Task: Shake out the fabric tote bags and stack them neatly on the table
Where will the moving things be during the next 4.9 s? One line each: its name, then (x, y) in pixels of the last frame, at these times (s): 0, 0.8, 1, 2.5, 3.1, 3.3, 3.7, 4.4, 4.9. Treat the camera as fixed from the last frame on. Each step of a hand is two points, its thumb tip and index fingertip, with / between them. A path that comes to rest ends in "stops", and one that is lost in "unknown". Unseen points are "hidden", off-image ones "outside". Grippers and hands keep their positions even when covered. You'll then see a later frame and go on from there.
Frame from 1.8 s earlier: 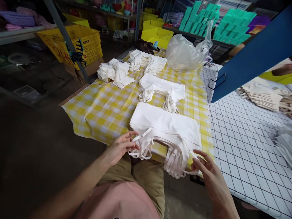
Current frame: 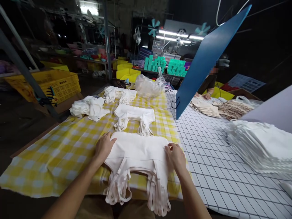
white fabric piece with straps: (138, 152) (139, 152) (140, 151) (137, 137) (137, 138) (137, 127) (141, 136) (140, 152) (140, 122)
left hand: (115, 138)/(113, 134) (116, 135)/(114, 138) (116, 132)/(113, 135) (115, 123)/(117, 123) (115, 123)/(116, 124) (113, 113)/(113, 116) (109, 134)/(110, 136) (105, 154)/(111, 156) (109, 105)/(109, 108)
right hand: (168, 146)/(167, 146) (161, 141)/(166, 146) (162, 138)/(164, 143) (154, 134)/(158, 134) (153, 133)/(159, 133) (159, 119)/(161, 122) (172, 143)/(170, 141) (171, 163)/(169, 164) (170, 112)/(170, 116)

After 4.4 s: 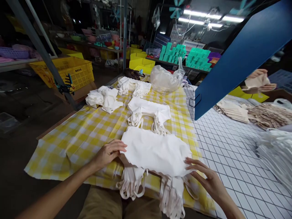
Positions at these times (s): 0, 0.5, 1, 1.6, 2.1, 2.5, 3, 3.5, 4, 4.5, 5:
white fabric piece with straps: (155, 152) (159, 121) (150, 113) (150, 109) (153, 107) (149, 108) stops
white fabric piece with straps: (154, 154) (154, 154) (154, 154) (154, 154) (154, 154) (154, 154) (155, 152) (154, 148) (156, 148) (156, 147) (155, 145)
left hand: (120, 150)/(126, 153) (127, 99)/(126, 102) (131, 97)/(132, 99) (134, 97)/(134, 97) (137, 102)/(138, 94) (143, 141)/(150, 129) (158, 148)/(161, 139) (146, 167)/(152, 155) (145, 162)/(148, 158) (143, 164)/(149, 155) (144, 159)/(147, 158)
right hand: (190, 171)/(187, 170) (200, 114)/(196, 118) (172, 106)/(171, 111) (168, 105)/(168, 109) (170, 107)/(173, 107) (172, 142)/(170, 144) (178, 166)/(176, 159) (182, 169)/(179, 166) (184, 185)/(185, 190) (176, 174)/(175, 166) (184, 166)/(179, 166)

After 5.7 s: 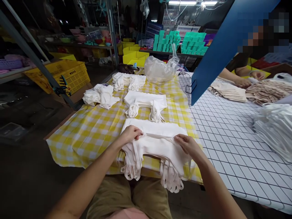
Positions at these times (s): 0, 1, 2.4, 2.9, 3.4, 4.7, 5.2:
white fabric piece with straps: (156, 131) (156, 138) (156, 138) (156, 139) (159, 132) (155, 142) (149, 101)
left hand: (142, 131)/(138, 139) (132, 153)/(132, 147) (131, 125)/(129, 123) (135, 123)/(133, 123) (135, 113)/(132, 113) (117, 140)/(126, 139) (117, 79)/(120, 83)
right hand: (173, 136)/(177, 143) (185, 162)/(185, 161) (183, 131)/(184, 139) (187, 130)/(189, 134) (194, 126)/(196, 131) (196, 150)/(191, 149) (190, 86)/(187, 94)

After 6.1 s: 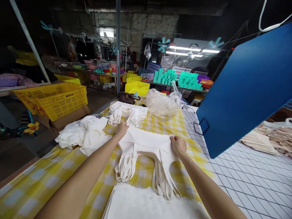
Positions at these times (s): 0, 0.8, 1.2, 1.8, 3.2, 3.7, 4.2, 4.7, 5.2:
white fabric piece with straps: (153, 206) (153, 206) (153, 206) (160, 208) (162, 205) (161, 210) outside outside outside
left hand: (129, 126)/(128, 128) (129, 143)/(132, 132) outside outside outside outside unknown
right hand: (172, 137)/(171, 141) (182, 156)/(183, 153) outside outside outside outside outside unknown

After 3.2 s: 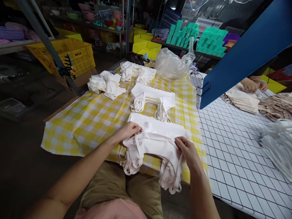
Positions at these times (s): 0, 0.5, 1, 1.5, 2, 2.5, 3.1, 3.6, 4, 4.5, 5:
white fabric piece with straps: (159, 130) (158, 130) (155, 132) (157, 138) (157, 139) (159, 138) (156, 136) (157, 137) (155, 136) (155, 137) (172, 114)
left hand: (141, 128)/(141, 134) (142, 129)/(140, 132) (121, 147)/(120, 155) (128, 161)/(125, 169) (125, 161)/(122, 167) (133, 123)/(131, 121) (133, 122)/(132, 120) (133, 117)/(133, 118) (135, 118)/(134, 117) (135, 119)/(135, 120) (139, 88)/(135, 88)
right hand: (175, 138)/(175, 143) (175, 138)/(176, 143) (177, 141)/(178, 141) (198, 176)/(195, 170) (192, 189)/(186, 181) (188, 137)/(188, 137) (187, 137)/(186, 136) (189, 136)/(187, 140) (186, 134)/(189, 133) (185, 133)/(184, 138) (225, 112)/(223, 115)

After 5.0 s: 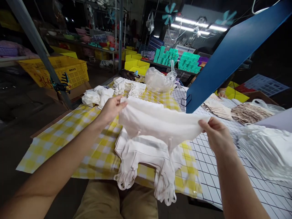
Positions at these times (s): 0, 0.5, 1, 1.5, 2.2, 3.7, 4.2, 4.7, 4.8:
white fabric piece with straps: (160, 123) (151, 151) (150, 156) (153, 156) (156, 105) (148, 106) (145, 106) stops
left hand: (131, 102)/(128, 102) (118, 150)/(122, 153) (115, 164)/(122, 165) (113, 157)/(119, 160) (128, 82)/(130, 84) (134, 100)/(136, 97) (125, 134)/(128, 133) (138, 157)/(138, 147) (137, 156)/(137, 147)
right hand: (200, 120)/(200, 122) (186, 166)/(181, 162) (182, 179)/(178, 177) (196, 172)/(189, 164) (191, 97)/(191, 101) (163, 107)/(164, 106) (175, 141)/(175, 143) (163, 161)/(166, 158) (161, 161)/(164, 156)

